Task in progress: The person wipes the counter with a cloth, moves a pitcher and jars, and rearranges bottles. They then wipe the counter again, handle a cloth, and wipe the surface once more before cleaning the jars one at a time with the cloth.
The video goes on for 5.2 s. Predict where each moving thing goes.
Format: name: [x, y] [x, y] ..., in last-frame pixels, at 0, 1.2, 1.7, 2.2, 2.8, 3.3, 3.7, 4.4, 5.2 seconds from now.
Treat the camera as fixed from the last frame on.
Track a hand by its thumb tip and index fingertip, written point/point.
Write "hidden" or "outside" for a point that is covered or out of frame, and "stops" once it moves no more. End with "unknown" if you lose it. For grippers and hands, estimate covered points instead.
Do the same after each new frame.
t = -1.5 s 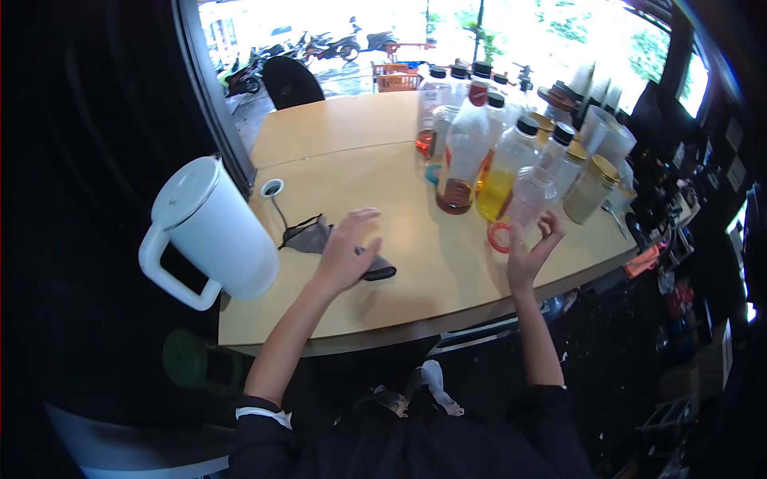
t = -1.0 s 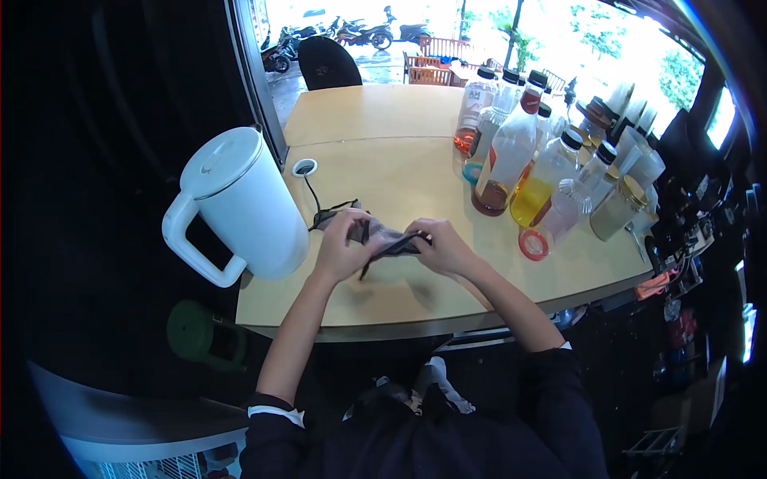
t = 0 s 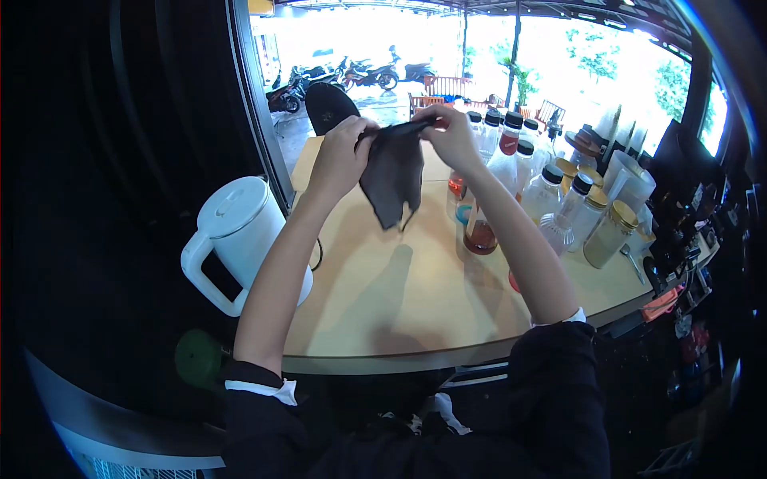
dark grey cloth: [393, 174] [379, 192] [326, 210] [417, 207] [415, 209] [414, 198] [414, 198] [414, 198] [414, 207]
left hand: [373, 134]/[377, 125] [363, 255]/[359, 237] [360, 254]/[359, 236] [362, 254]/[359, 235] [362, 254]/[359, 236] [391, 225]/[387, 211] [461, 175]/[449, 153] [467, 170]/[455, 151] [373, 219]/[365, 193]
right hand: [422, 125]/[413, 116] [362, 188]/[368, 174] [310, 210]/[300, 206] [400, 199]/[413, 185] [394, 204]/[406, 187] [405, 227]/[407, 205] [410, 246]/[410, 224] [411, 247]/[412, 223] [398, 197]/[417, 181]

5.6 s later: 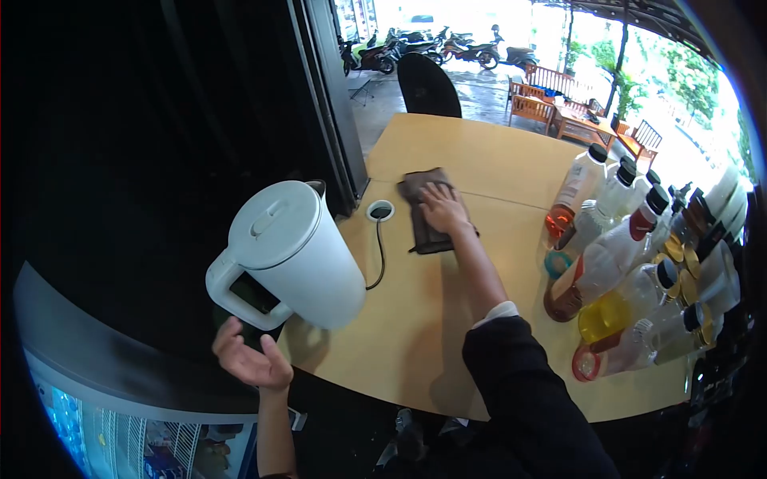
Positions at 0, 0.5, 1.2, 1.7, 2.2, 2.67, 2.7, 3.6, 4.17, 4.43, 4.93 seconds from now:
dark grey cloth: [436, 212] [411, 274] [444, 271] [436, 314] [352, 344] [319, 357] [321, 361] [315, 345] [359, 358] [476, 318] [429, 341]
white electric kettle: [296, 255] [296, 255] [294, 253] [329, 219] stops
left hand: [264, 333]/[234, 329] [235, 277]/[227, 267] [235, 279]/[226, 272] [270, 224]/[264, 222] [232, 309]/[214, 291] [252, 337]/[234, 317] [258, 338]/[240, 317] [239, 368]/[225, 349] [285, 320]/[281, 304] [324, 329]/[325, 316] [349, 340]/[353, 325]
right hand: [421, 203]/[423, 185] [398, 270]/[390, 247] [430, 267]/[418, 246] [425, 311]/[413, 287] [333, 347]/[326, 315] [294, 372]/[284, 346] [299, 380]/[288, 354] [284, 351]/[281, 321] [346, 363]/[343, 335] [453, 309]/[470, 282] unknown

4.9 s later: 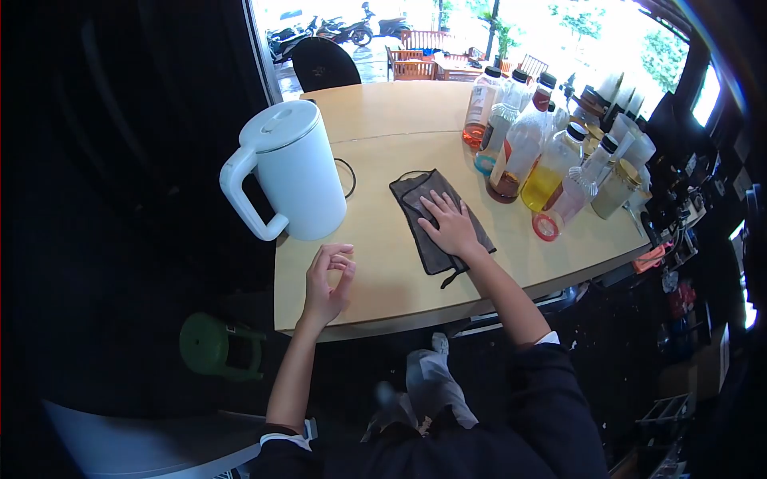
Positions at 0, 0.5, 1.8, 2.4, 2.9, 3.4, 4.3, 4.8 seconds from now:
dark grey cloth: [408, 251] [372, 286] [410, 143] [437, 152] [437, 212] [390, 255] [492, 250] [539, 260]
left hand: [352, 261]/[350, 246] [379, 239]/[375, 221] [387, 228]/[372, 211] [387, 225]/[370, 208] [381, 242]/[370, 220] [299, 308]/[284, 288] [349, 221]/[307, 207] [463, 210]/[447, 177]

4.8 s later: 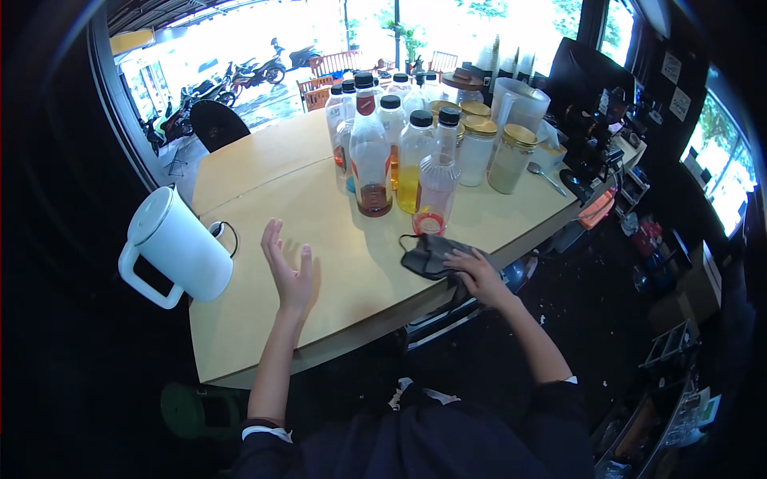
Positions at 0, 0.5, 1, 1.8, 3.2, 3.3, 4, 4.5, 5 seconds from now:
dark grey cloth: [441, 260] [482, 211] [475, 215] stops
ribbed glass bottle of pink syrup: [439, 180] [439, 180] [402, 171] [193, 181] [184, 187] stops
ribbed glass bottle of blue syrup: [346, 140] [346, 140] [346, 140] [346, 140] [346, 140] [346, 140] [348, 140] [307, 159] [241, 200]
left hand: [303, 244]/[277, 219] [394, 228]/[378, 195] [342, 244]/[320, 216] [274, 271]/[272, 259] [289, 252]/[285, 234] [316, 233]/[308, 210] [359, 164]/[345, 140] [325, 181]/[312, 161] [265, 236]/[246, 209]
right hand: [461, 272]/[449, 261] [482, 192]/[493, 170] [392, 208]/[403, 170] [193, 202]/[203, 178] [290, 207]/[297, 206] [327, 198]/[332, 195] [393, 233]/[393, 217] [389, 234]/[389, 219] [258, 235]/[262, 197]

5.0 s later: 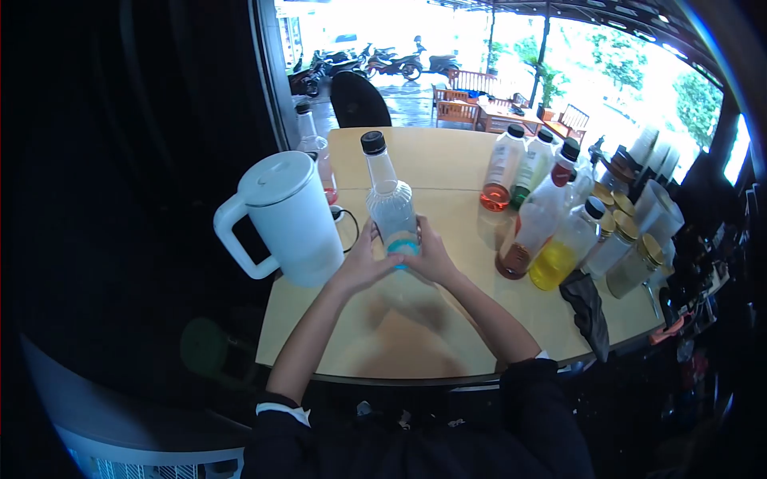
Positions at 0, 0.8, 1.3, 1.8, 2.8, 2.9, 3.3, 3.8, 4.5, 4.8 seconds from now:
ribbed glass bottle of blue syrup: [391, 208] [346, 156] stops
tall red-labelled bottle of brown syrup: [535, 217] [535, 217] [535, 217] [535, 217] [509, 204] [490, 199] [402, 162] [380, 152] stops
left hand: [403, 258]/[389, 218] [384, 285]/[383, 264] [385, 286]/[384, 264] [385, 282]/[384, 263] [516, 253]/[499, 208] [498, 251]/[479, 205] [402, 275]/[385, 244] [400, 285]/[388, 256] [433, 273]/[426, 239] [553, 277]/[545, 230]
right hand: [393, 251]/[410, 212] [339, 189]/[358, 166] [338, 189]/[359, 167] [366, 198]/[375, 192] [507, 267]/[531, 240] [477, 262]/[501, 228] [392, 208]/[414, 183] [370, 192]/[392, 170] [457, 217]/[462, 213] [563, 240]/[569, 232]

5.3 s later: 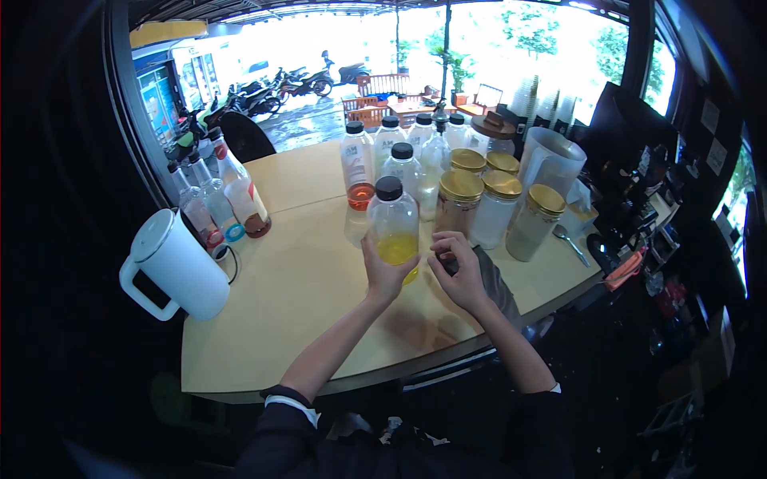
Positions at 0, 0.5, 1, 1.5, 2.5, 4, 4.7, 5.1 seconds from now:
plastic bottle of yellow syrup: [393, 231] [291, 200] [306, 174] [318, 169] [313, 161] [312, 163] [302, 160] [302, 160]
plastic bottle of orange syrup: [403, 177] [403, 177] [403, 177] [403, 177] [403, 188] [291, 180] stops
left hand: [419, 253]/[381, 222] [315, 220]/[280, 196] [327, 201]/[297, 181] [339, 197]/[312, 182] [414, 206]/[389, 175] [306, 191]/[284, 175] [276, 191]/[266, 188] [197, 156]/[179, 144]
right hand: [431, 258]/[435, 244] [329, 256]/[331, 236] [325, 237]/[327, 227] [330, 234]/[331, 226] [379, 185]/[379, 181] [305, 142]/[308, 131] [285, 132]/[291, 119] [212, 151]/[225, 140]

